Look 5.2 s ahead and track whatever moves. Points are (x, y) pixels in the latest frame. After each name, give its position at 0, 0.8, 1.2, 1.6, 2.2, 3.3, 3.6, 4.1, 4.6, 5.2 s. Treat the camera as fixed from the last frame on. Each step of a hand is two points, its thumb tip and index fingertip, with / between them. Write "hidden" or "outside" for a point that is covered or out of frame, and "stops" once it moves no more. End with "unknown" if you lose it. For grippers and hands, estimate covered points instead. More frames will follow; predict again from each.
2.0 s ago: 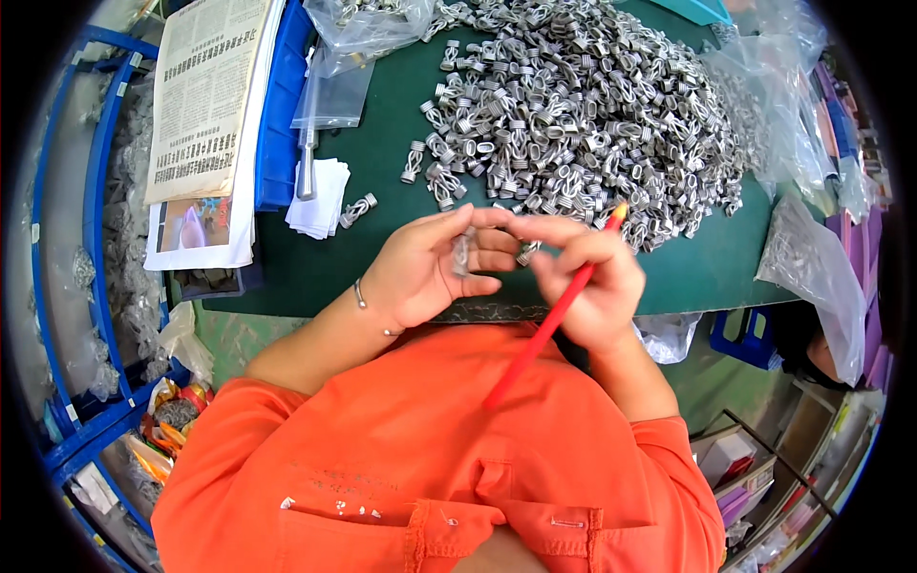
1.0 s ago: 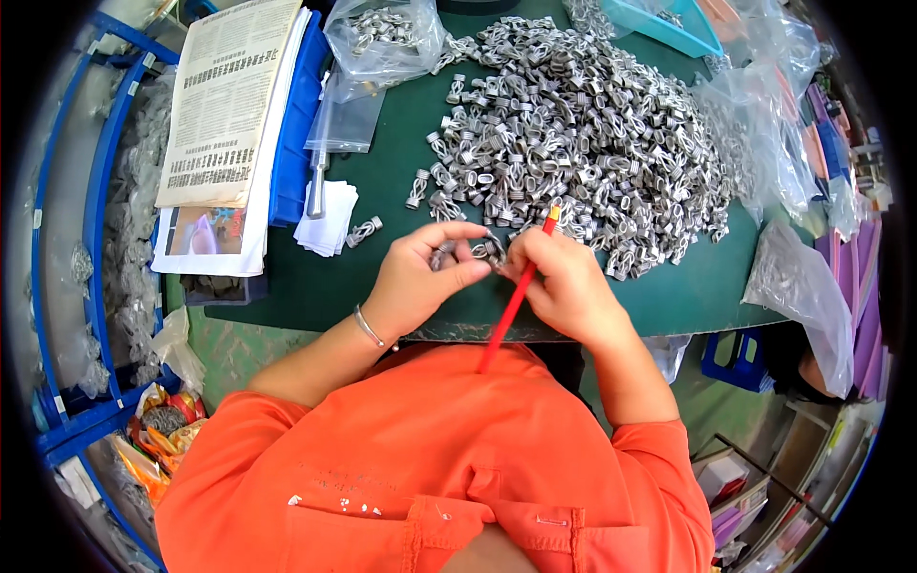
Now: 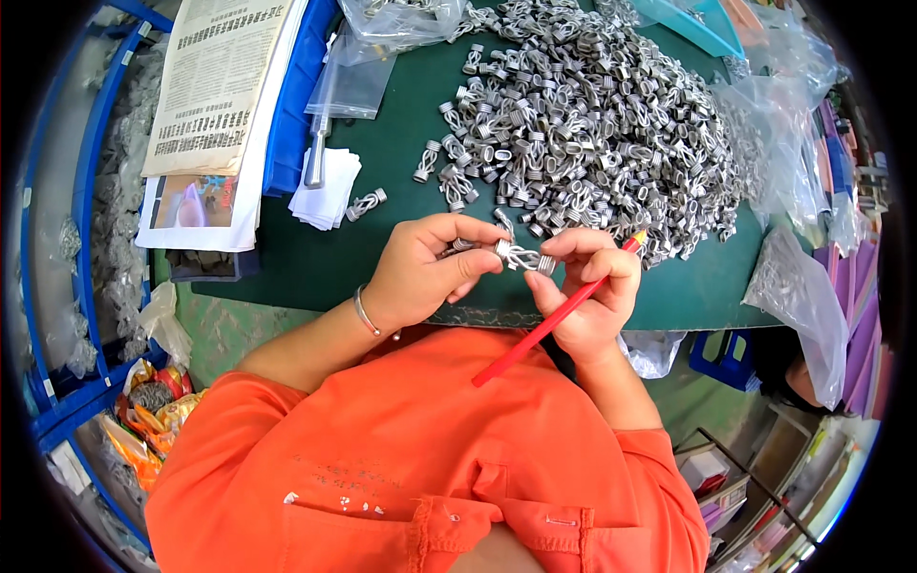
red pencil: (559, 312) (545, 286) (565, 303) (555, 305) (533, 299) (586, 305) (564, 304) (571, 299) (550, 301) (580, 294)
handful of silver metal clasps: (456, 249) (453, 242) (449, 257) (449, 245) (428, 237) (437, 256) (438, 258) (429, 250) (352, 22) (454, 265)
silver metal clasp: (524, 258) (508, 240) (514, 254) (516, 248) (498, 238) (480, 243) (482, 243) (479, 240) outside hidden
silver metal clasp: hidden hidden hidden hidden hidden hidden hidden hidden (493, 237) (508, 264)
left hand: (492, 262)/(502, 244) (491, 250)/(490, 232) (493, 267)/(495, 242) (481, 238)/(495, 232) (467, 224)/(474, 211) (463, 256)/(459, 242) (463, 257)/(458, 242) (463, 247)/(454, 232) (405, 9)/outside (497, 279)/(495, 253)
right hand: (530, 276)/(584, 271) (525, 248)/(552, 256) (539, 257)/(569, 259) (523, 272)/(580, 274) (503, 266)/(551, 263) (529, 261)/(532, 261) (505, 266)/(512, 265) (530, 246)/(528, 242) (516, 250)/(526, 244) (525, 268)/(549, 247)

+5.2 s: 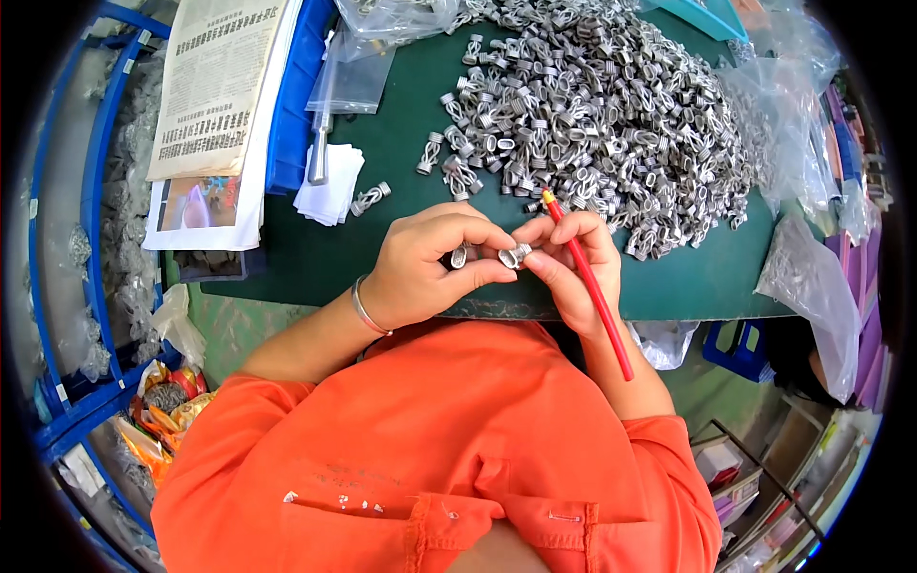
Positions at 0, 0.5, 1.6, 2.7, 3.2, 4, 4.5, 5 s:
red pencil: (589, 284) (579, 299) (593, 275) (602, 284) (486, 253) (573, 279) (574, 283) (532, 277)
handful of silver metal clasps: (458, 256) (459, 272) (446, 239) (470, 245) (377, 206) (434, 242) (444, 252) (405, 249)
silver metal clasp: (514, 255) (503, 238) hidden hidden hidden hidden hidden hidden
silver metal clasp: hidden hidden (513, 229) (527, 245) hidden hidden hidden hidden
silver metal clasp: hidden hidden hidden (471, 209) (455, 228) (489, 240) (500, 248) (424, 217)
left hand: (503, 270)/(500, 244) (484, 220)/(506, 216) (493, 243)/(489, 225) (497, 250)/(509, 243) (416, 198)/(408, 201) (468, 253)/(460, 235) (485, 269)/(480, 243) (399, 204)/(418, 190)
right hand: (532, 259)/(556, 236) (517, 265)/(546, 260) (538, 230)/(549, 217) (529, 260)/(575, 235) (485, 220)/(480, 210) (516, 238)/(545, 225) (516, 249)/(554, 230) (465, 244)/(504, 222)

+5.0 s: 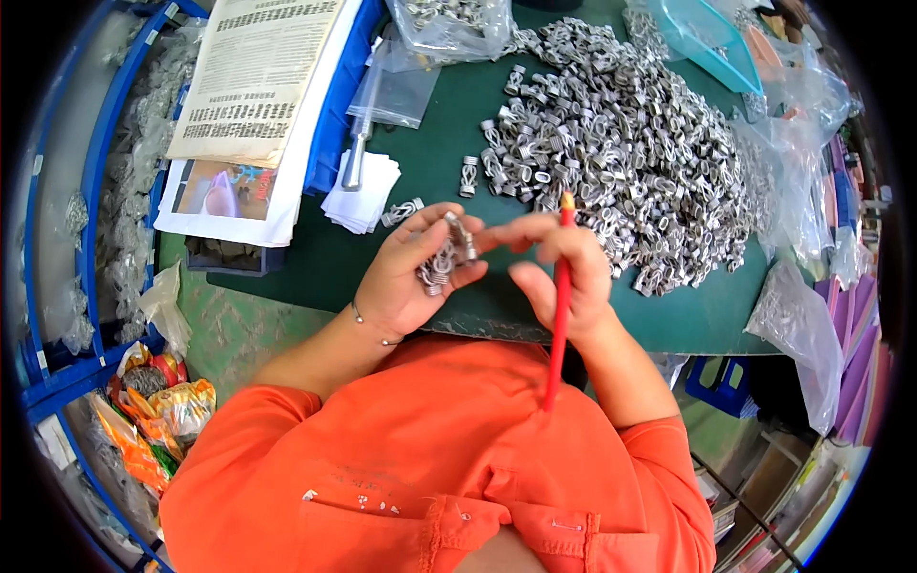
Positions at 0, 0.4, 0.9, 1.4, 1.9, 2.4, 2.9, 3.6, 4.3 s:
red pencil: (560, 304) (487, 235) (585, 299) (567, 323) (619, 250) (632, 324) (609, 319) (696, 273) (713, 393)
handful of silver metal clasps: (437, 266) (389, 252) (457, 265) (473, 275) (478, 268) (510, 258) (510, 272) (621, 227) hidden
silver metal clasp: (468, 176) (472, 171) (514, 261) (492, 256) hidden hidden hidden hidden hidden
silver metal clasp: hidden hidden hidden hidden hidden (576, 253) (566, 269) hidden hidden
left hand: (436, 222)/(455, 210) (414, 223)/(412, 216) (494, 269)/(497, 245) (494, 235)/(514, 230) (510, 251)/(504, 245) (554, 269)/(553, 252) (551, 286)/(554, 260) (659, 306)/(670, 246) (552, 152)/(553, 147)
right hand: (500, 268)/(540, 252) (483, 194)/(492, 190) (531, 262)/(566, 253) (529, 281)/(570, 284) (624, 187)/(645, 203) (600, 262)/(630, 267) (584, 271)/(616, 272) (656, 212)/(628, 194) (731, 372)/(730, 373)

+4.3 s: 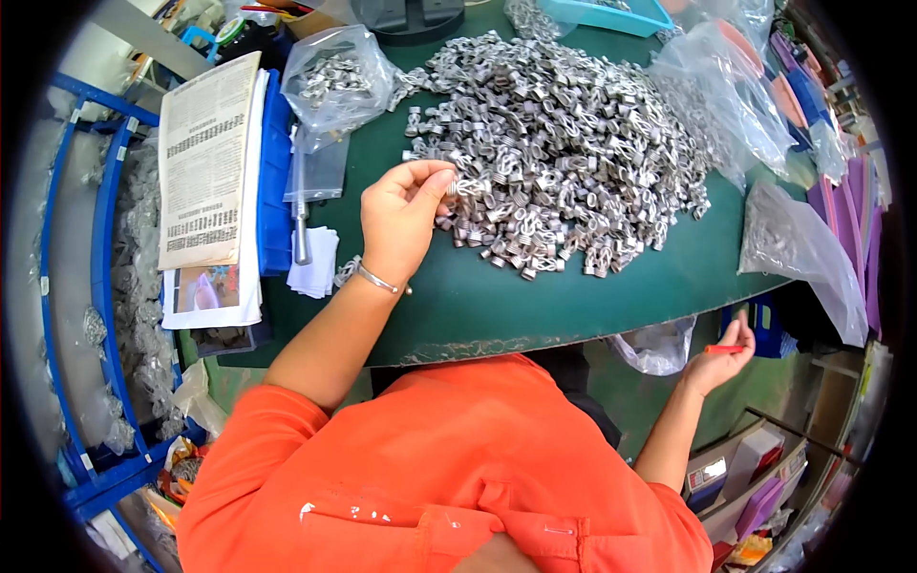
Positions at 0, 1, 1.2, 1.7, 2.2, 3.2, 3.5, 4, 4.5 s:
red pencil: (724, 350) (539, 305) (537, 311) (502, 247) (521, 284) (526, 328) (518, 261) (529, 309) (533, 320)
silver metal clasp: (466, 186) (500, 252) (501, 255) hidden hidden (438, 280) (431, 283) (445, 263) (438, 279)
left hand: (451, 177)/(453, 172) (480, 264)/(476, 236) (481, 267)/(480, 243) (460, 242)/(466, 253) (474, 257)/(471, 233) (471, 275)/(483, 268) (453, 258)/(461, 264) (475, 266)/(481, 256) (479, 290)/(475, 267)
right hand: (736, 321)/(737, 322) (511, 265)/(553, 249) (509, 265)/(551, 256) (501, 215)/(515, 214) (506, 234)/(528, 238) (496, 294)/(542, 289) (522, 223)/(536, 228) (507, 254)/(533, 259) (510, 286)/(550, 269)

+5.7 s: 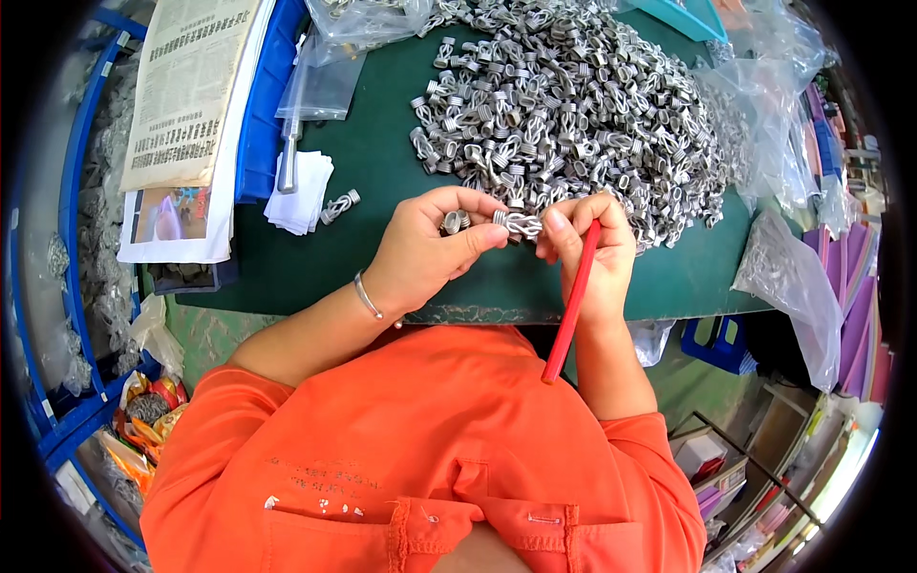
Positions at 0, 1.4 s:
red pencil: (576, 294) (456, 266)
silver metal clasp: (454, 222) (418, 209)
left hand: (499, 231)/(498, 214) (390, 169)/(444, 175)
right hand: (552, 215)/(577, 229) (439, 229)/(451, 216)

